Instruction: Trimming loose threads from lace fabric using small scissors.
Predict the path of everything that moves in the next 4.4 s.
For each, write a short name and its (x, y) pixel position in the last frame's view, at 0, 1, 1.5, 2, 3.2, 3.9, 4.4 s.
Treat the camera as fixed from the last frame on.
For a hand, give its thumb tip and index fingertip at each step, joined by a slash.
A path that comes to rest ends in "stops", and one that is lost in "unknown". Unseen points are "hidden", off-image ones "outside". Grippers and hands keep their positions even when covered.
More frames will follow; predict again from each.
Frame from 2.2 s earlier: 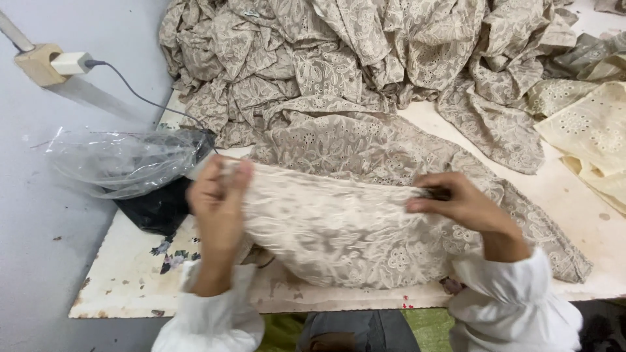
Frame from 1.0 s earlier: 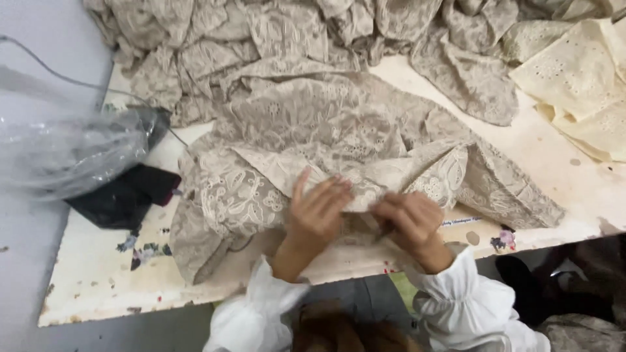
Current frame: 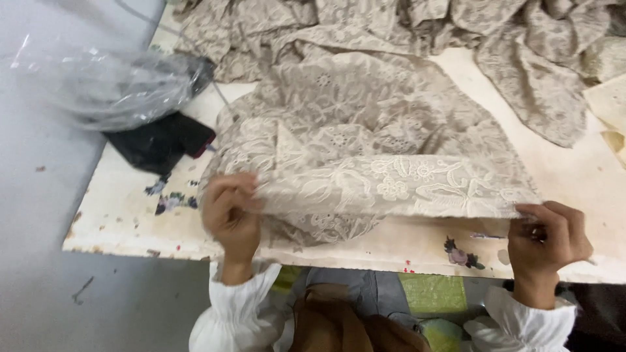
small dark scissors: (535, 231) (479, 227) (483, 228) (557, 294) (514, 269) outside outside
beige lace garment: (352, 156) (356, 160) (345, 156) (352, 159) (355, 184) (336, 189) (370, 203)
left hand: (259, 185)/(260, 204) (438, 235)/(438, 216) (374, 203)/(350, 191) (419, 228)/(414, 226) (390, 219)/(380, 194) (471, 228)/(493, 228) (441, 169)/(449, 141)
right hand: (542, 208)/(521, 205) (439, 225)/(441, 219) (447, 232)/(447, 224) (516, 272)/(507, 275) (497, 258)/(515, 264) (580, 334)/(560, 323) (625, 254)/outside

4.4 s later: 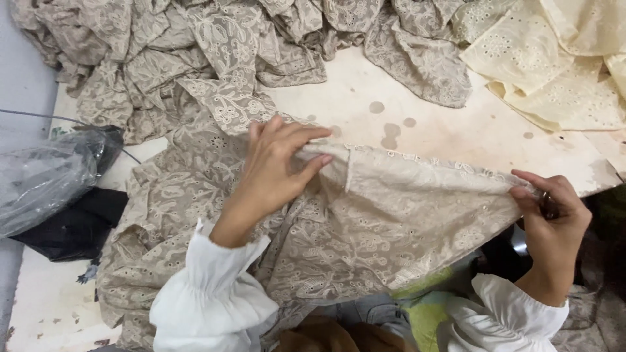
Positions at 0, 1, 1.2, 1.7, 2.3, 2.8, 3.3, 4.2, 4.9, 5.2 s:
small dark scissors: (546, 203) (384, 199) (507, 162) (583, 155) (553, 154) (418, 225) (498, 222) (416, 192) (396, 233) (450, 245)
beige lace garment: (293, 215) (242, 218) (267, 218) (286, 218) (280, 226) (283, 219) (294, 229) (277, 231) (282, 233) (290, 231)
left hand: (333, 167)/(334, 139) (340, 196)/(336, 185) (295, 191)/(291, 192) (225, 197)/(208, 206) (191, 227)/(202, 243) (254, 172)/(261, 177) (158, 177)/(156, 169) (264, 229)/(256, 261) (280, 217)/(280, 221) (208, 202)/(191, 201)
right hand: (515, 186)/(522, 173) (358, 211)/(365, 168) (465, 158)/(469, 160) (572, 131)/(564, 139) (531, 139)/(542, 132) (397, 202)/(387, 209) (483, 184)/(468, 192) (386, 181)/(384, 175) (380, 210)/(367, 221) (442, 217)/(425, 220)

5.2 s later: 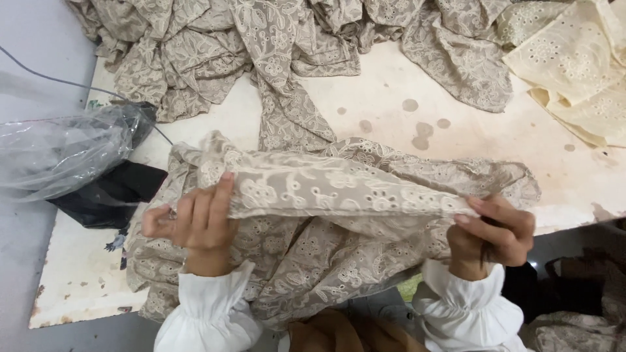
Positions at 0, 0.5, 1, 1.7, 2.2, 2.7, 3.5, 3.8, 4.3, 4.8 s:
small dark scissors: (485, 249) (477, 176) (426, 235) (408, 216) (408, 209) (397, 215) (389, 218) (391, 215) (505, 180) (619, 117)
beige lace garment: (323, 220) (308, 215) (315, 214) (313, 215) (309, 213) (312, 214) (312, 215) (312, 214) (315, 224) (346, 191)
left hand: (245, 184)/(229, 181) (333, 234)/(318, 226) (358, 215)/(358, 204) (361, 216)/(359, 215) (350, 210)/(353, 224) (356, 215)/(355, 226) (354, 216)/(356, 221) (352, 214)/(348, 229) (340, 192)/(322, 184) (218, 102)/(196, 83)
right hand: (479, 220)/(459, 221) (453, 164)/(452, 146) (380, 229)/(381, 228) (378, 217)/(389, 212) (394, 214)/(405, 197) (378, 215)/(392, 207) (372, 220)/(385, 212) (377, 218)/(387, 210) (485, 170)/(488, 169) (602, 87)/(602, 103)

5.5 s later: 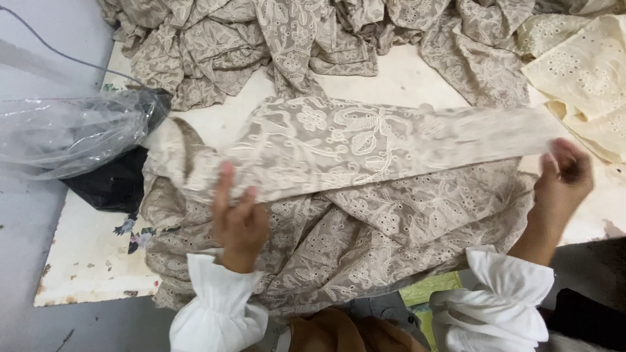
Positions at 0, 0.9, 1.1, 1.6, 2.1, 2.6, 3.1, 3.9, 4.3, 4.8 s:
small dark scissors: (567, 171) (588, 202) (570, 212) (522, 230) (489, 175) (522, 178) (366, 262) (323, 330) (418, 233) (477, 189)
beige lace garment: (342, 196) (338, 211) (341, 217) (342, 226) (378, 189) (374, 194) (380, 206) (372, 200) (367, 199) (373, 200)
left hand: (241, 191)/(251, 187) (243, 189)/(235, 180) (231, 227)/(236, 223) (242, 240)/(217, 251) (281, 146)/(281, 143) (248, 237)/(261, 250) (323, 284)/(321, 255) (305, 278)/(300, 253) (291, 271)/(291, 250) (287, 244)/(292, 225)
right hand: (556, 155)/(569, 147) (590, 187)/(579, 170) (565, 200)/(560, 184) (516, 224)/(502, 209) (488, 180)/(478, 167) (523, 194)/(513, 168) (349, 254)/(351, 241) (338, 335)/(302, 323) (378, 224)/(387, 196) (451, 169)/(452, 157)

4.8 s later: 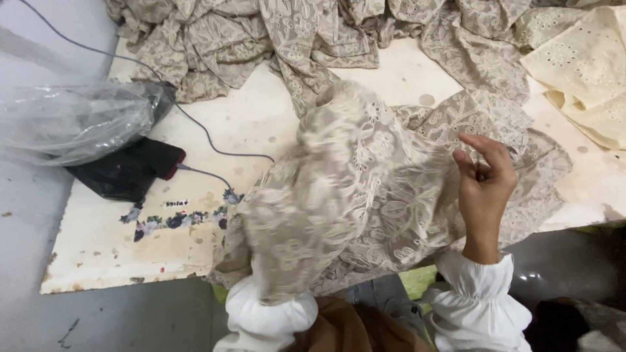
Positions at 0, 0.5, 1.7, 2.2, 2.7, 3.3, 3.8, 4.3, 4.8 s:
small dark scissors: (480, 171) (460, 220) (471, 202) (558, 311) (455, 228) (371, 159) (360, 149) (397, 121) hidden
beige lace garment: (377, 191) (405, 185) (425, 199) (453, 249) outside hidden hidden hidden hidden
beige lace garment: hidden hidden hidden hidden hidden outside outside outside (332, 85)
left hand: (291, 235)/(296, 216) (311, 234)/(319, 215) (371, 316)/(363, 292) outside/(435, 322) (448, 292)/(461, 277) (350, 71)/(348, 63) outside/(352, 9) (332, 113)/(329, 114) (397, 327)/(398, 326)
right hand: (455, 153)/(456, 140) (434, 197)/(432, 198) (451, 189)/(455, 187) (497, 289)/(499, 274) outside (365, 157)/(365, 147) (373, 155)/(367, 138) (389, 116)/(390, 106) (336, 141)/(348, 113)

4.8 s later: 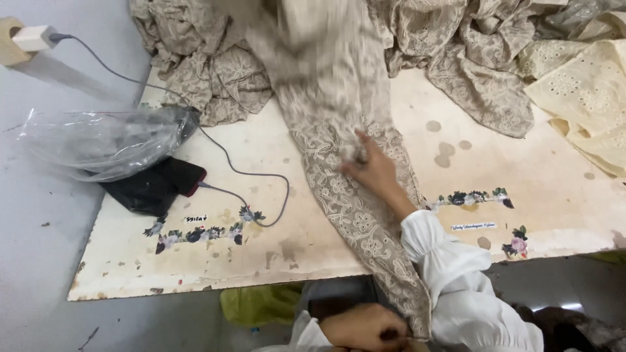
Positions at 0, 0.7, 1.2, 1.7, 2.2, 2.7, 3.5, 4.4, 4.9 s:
small dark scissors: hidden hidden (493, 143) (476, 138) (498, 243) (442, 144) hidden (474, 183) (406, 244)
beige lace garment: (337, 117) (371, 216) (374, 162) (385, 159) (410, 141) (374, 160) (381, 132) (382, 129) (381, 135)
left hand: (402, 344)/(403, 343) (304, 169)/(317, 150) (236, 115)/(212, 102) (323, 194)/(327, 174) (283, 71)/(261, 51) (292, 226)/(293, 207) (341, 157)/(332, 143) (356, 206)/(354, 204) (353, 190)/(355, 197)
right hand: (343, 162)/(354, 137) (483, 231)/(473, 236) (475, 140)/(472, 132) (449, 132)/(449, 139) (459, 240)/(445, 229) (422, 144)/(425, 143) (400, 158)/(404, 149) (436, 176)/(437, 174) (383, 232)/(386, 219)

